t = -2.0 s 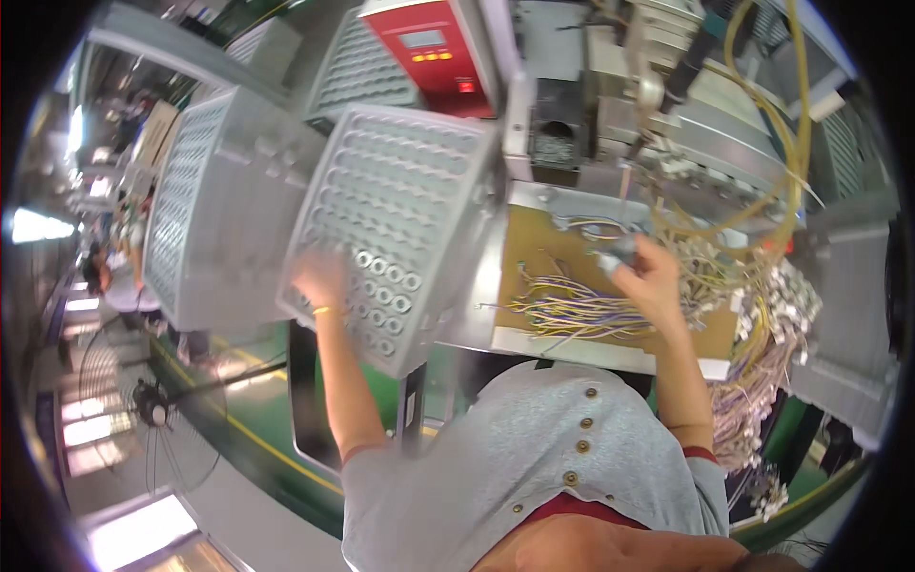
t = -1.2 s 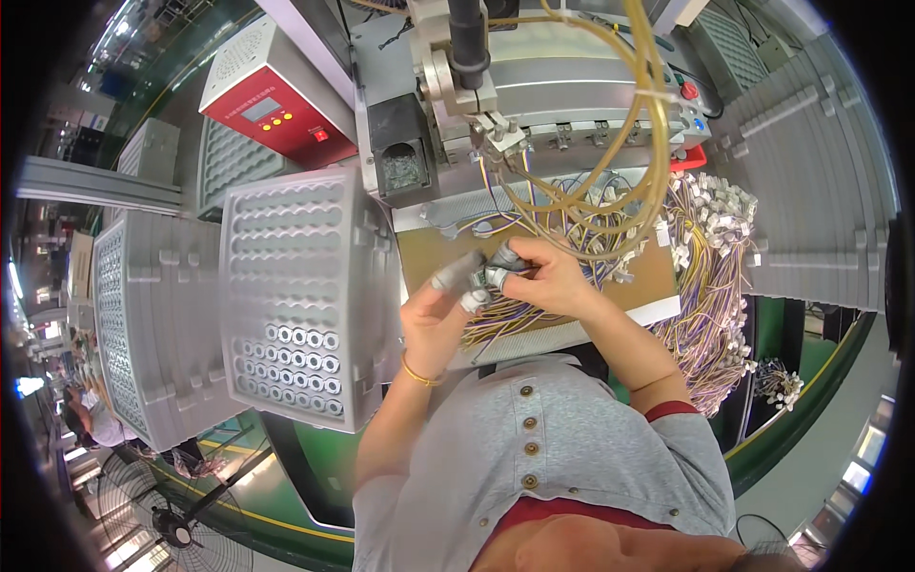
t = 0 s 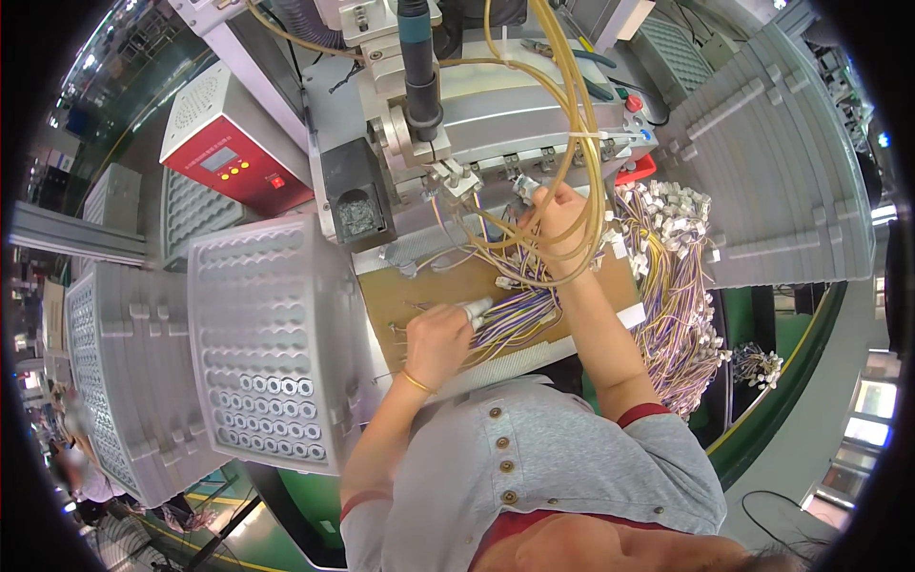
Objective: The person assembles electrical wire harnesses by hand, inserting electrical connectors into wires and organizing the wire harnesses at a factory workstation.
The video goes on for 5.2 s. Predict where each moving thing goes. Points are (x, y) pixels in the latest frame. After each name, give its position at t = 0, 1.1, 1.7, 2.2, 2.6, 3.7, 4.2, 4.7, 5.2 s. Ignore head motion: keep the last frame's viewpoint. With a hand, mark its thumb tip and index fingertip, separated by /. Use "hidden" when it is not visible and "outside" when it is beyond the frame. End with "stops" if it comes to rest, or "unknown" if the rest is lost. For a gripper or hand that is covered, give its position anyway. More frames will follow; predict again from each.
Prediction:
small round metal component: hidden hidden hidden (386, 315) (418, 320) (418, 321) (418, 318) (419, 316) (426, 316)
left hand: (475, 321)/(483, 305) (353, 355)/(340, 326) (248, 375)/(235, 360) (400, 322)/(385, 297) (423, 327)/(413, 304) (427, 331)/(416, 306) (429, 320)/(422, 291) (490, 328)/(486, 301) (507, 326)/(504, 315)
right hand: (532, 187)/(534, 195) (433, 317)/(433, 312) (459, 314)/(475, 304) (536, 192)/(533, 206) (515, 182)/(517, 206) (562, 205)/(563, 196) (498, 289)/(520, 288) (515, 232)/(520, 234) (415, 341)/(419, 334)

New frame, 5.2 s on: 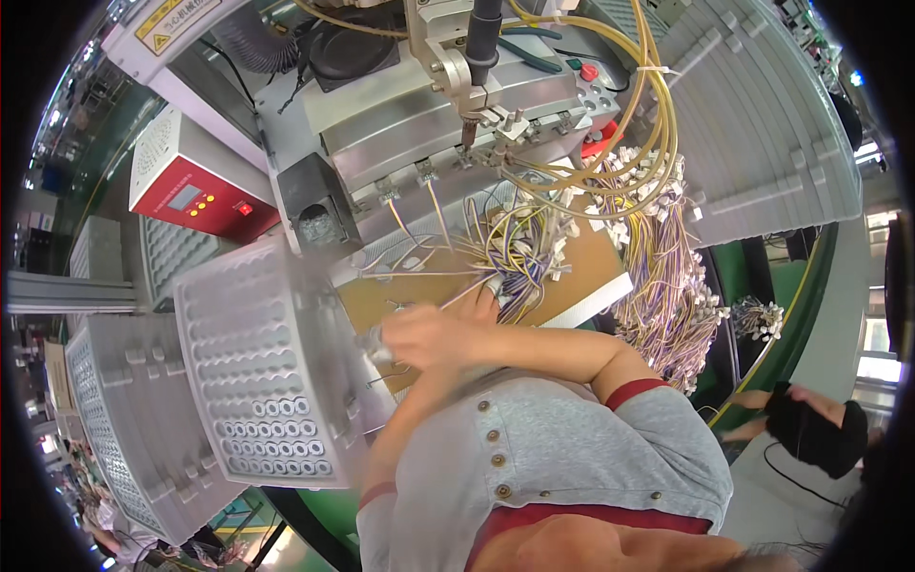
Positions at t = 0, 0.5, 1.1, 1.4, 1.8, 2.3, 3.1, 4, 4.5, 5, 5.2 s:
yellow and purple wire harness: (455, 299) (447, 303) (453, 311) (452, 303) (496, 210) (475, 199) (479, 190) stops
yellow and purple wire harness: hidden hidden hidden hidden hidden (430, 285) (393, 313) (457, 310) (486, 259) (538, 192) (531, 189)
small round metal component: (408, 316) (415, 315) (428, 319) (420, 305) (484, 175) (472, 163) stops
small round metal component: hidden hidden hidden hidden hidden hidden hidden (415, 324) (453, 267) hidden hidden
left hand: (495, 315)/(490, 304) (412, 327)/(395, 298) (431, 336)/(416, 307) (414, 313)/(416, 289) (375, 311)/(372, 287) (402, 312)/(389, 290) (362, 331)/(360, 312) (410, 337)/(394, 312) (437, 303)/(436, 279) (456, 323)/(458, 307) (419, 352)/(425, 336)
right hand: (398, 343)/(401, 335) (436, 307)/(435, 302) (442, 318)/(447, 313) (433, 310)/(432, 303) (505, 178)/(502, 178) (501, 168)/(494, 174) (414, 308)/(404, 299) (430, 321)/(435, 316) (463, 268)/(456, 256) (539, 164)/(535, 167) (531, 158)/(523, 155)

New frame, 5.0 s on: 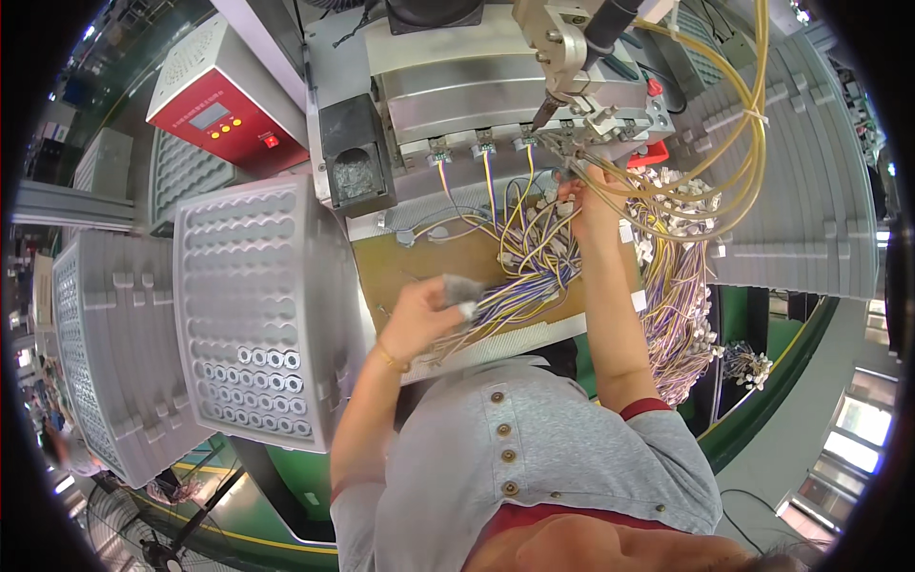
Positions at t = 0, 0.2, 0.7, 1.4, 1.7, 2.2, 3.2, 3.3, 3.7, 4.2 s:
yellow and purple wire harness: hidden (457, 302) (423, 315) (468, 295) (488, 296) (490, 298) (605, 172) (604, 169) hidden hidden
small round metal component: hidden hidden hidden (337, 325) (431, 297) (453, 293) (592, 138) (592, 136) hidden hidden
left hand: (471, 305)/(476, 289) (426, 328)/(435, 313) (395, 334)/(400, 316) (328, 328)/(309, 301) (432, 315)/(421, 284) (442, 306)/(436, 280) (489, 309)/(495, 299) (488, 312)/(493, 300) (414, 329)/(423, 307) (285, 346)/(263, 327)
right hand: (586, 161)/(582, 163) (581, 153)/(573, 148) (470, 299)/(464, 286) (452, 291)/(446, 284) (460, 294)/(462, 289) (463, 302)/(469, 297) (603, 148)/(599, 159) (600, 140)/(592, 148) (553, 241)/(549, 222) (488, 304)/(490, 297)

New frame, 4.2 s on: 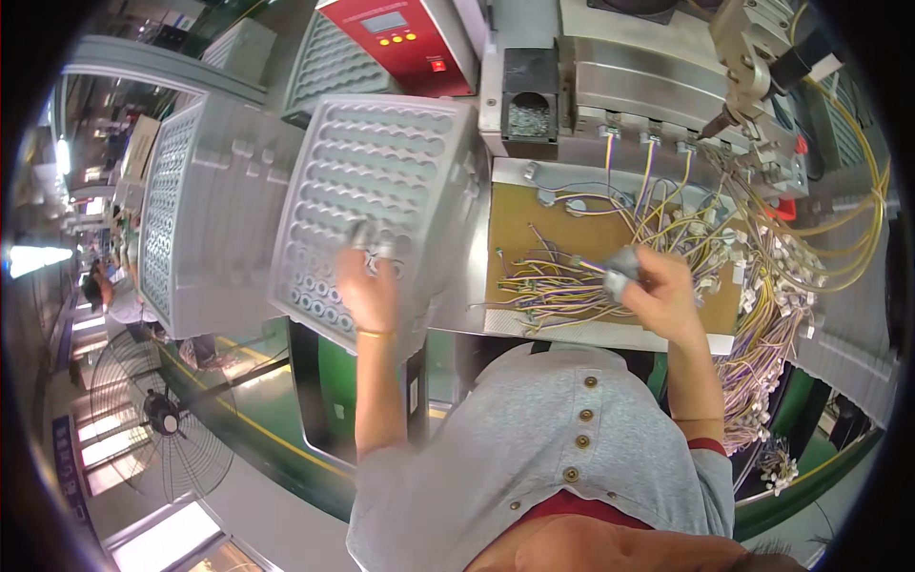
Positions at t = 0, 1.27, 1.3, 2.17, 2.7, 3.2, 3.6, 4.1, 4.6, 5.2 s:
yellow and purple wire harness: (598, 267) (638, 269) (638, 269) (648, 274) (677, 273) (769, 228) (764, 221) (762, 210) (765, 196) (765, 196)
yellow and purple wire harness: hidden hidden hidden hidden hidden (619, 288) (571, 249) (577, 244) (576, 252) (564, 258)
small round metal component: hidden (579, 262) (579, 263) (591, 265) (632, 261) (716, 213) (755, 189) (756, 181) hidden hidden
left hand: (391, 256)/(377, 230) (573, 284)/(572, 237) (572, 284)/(572, 237) (584, 281)/(586, 238) (619, 267)/(629, 242) (592, 294)/(604, 277) (516, 251)/(522, 234) (515, 243)/(519, 220) (521, 263)/(524, 242) (526, 271)/(540, 252)
right hand: (608, 282)/(611, 276) (600, 266)/(607, 263) (600, 265)/(607, 264) (614, 269)/(622, 266) (635, 269)/(634, 261) (766, 198)/(761, 198) (760, 194)/(757, 190) (766, 191)/(756, 190) (784, 182)/(795, 168) (601, 275)/(597, 251)

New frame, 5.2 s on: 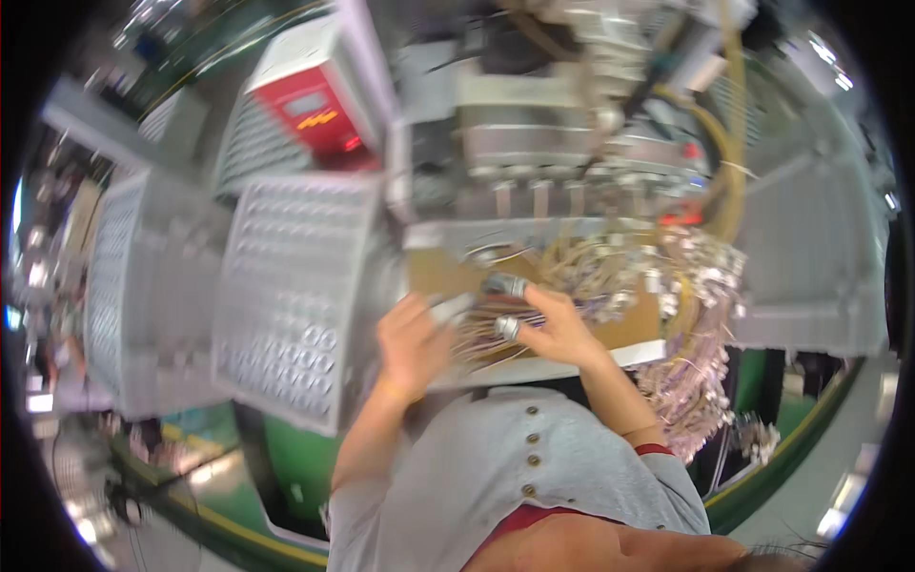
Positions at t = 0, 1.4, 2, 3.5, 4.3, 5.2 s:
yellow and purple wire harness: (483, 303) (522, 302) (513, 298) (519, 224) (517, 216) (517, 216)
yellow and purple wire harness: hidden hidden hidden (470, 291) (510, 278) (521, 290)
small round metal component: hidden (475, 304) (471, 288) (510, 187) stops
small round metal component: hidden (332, 337) (332, 337) (332, 337) hidden (474, 296)
left hand: (452, 320)/(461, 301) (471, 322)/(465, 287) (458, 294)/(463, 279) (442, 308)/(444, 289) (318, 337)/(307, 322) (467, 310)/(462, 277)
right hand: (521, 314)/(514, 293) (495, 307)/(499, 300) (484, 308)/(482, 295) (520, 192)/(512, 203) (501, 282)/(511, 284) (493, 296)/(495, 293)

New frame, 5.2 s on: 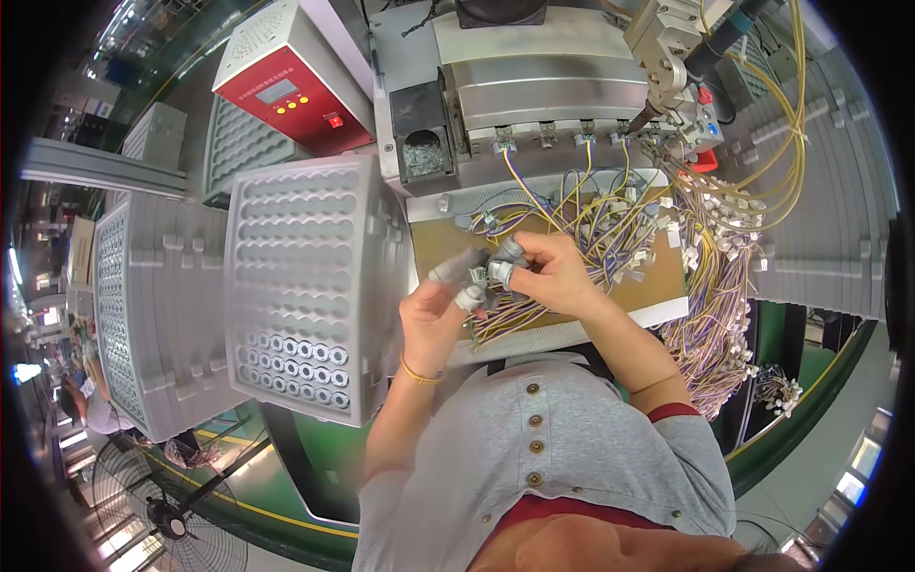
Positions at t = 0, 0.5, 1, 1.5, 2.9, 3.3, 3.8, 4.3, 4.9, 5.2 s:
yellow and purple wire harness: (532, 265) (530, 265) (575, 201) (551, 185) (557, 177) stops
yellow and purple wire harness: hidden hidden hidden (497, 282) (508, 267) (537, 272) (539, 264) (555, 270) (566, 259) (629, 210)
small round metal component: (480, 276) (482, 259) (556, 158) (551, 147) (547, 140) stops
small round metal component: hidden hidden hidden hidden hidden hidden (425, 286) (513, 276) (533, 259) (621, 166)
left hand: (475, 288)/(467, 252) (469, 267)/(474, 251) (508, 289)/(519, 268) (475, 302)/(485, 287) (451, 287)/(452, 266) (246, 343)/(228, 344) (420, 292)/(410, 265) (510, 292)/(501, 254) (529, 264)/(531, 240) (527, 291)/(536, 279)
right hand: (502, 271)/(504, 267) (497, 274)/(498, 267) (568, 170)/(563, 171) (566, 153)/(552, 156) (509, 278)/(512, 267) (525, 279)/(528, 268) (520, 269)/(528, 267) (528, 273)/(537, 272) (537, 265)/(535, 255) (632, 172)/(624, 165)

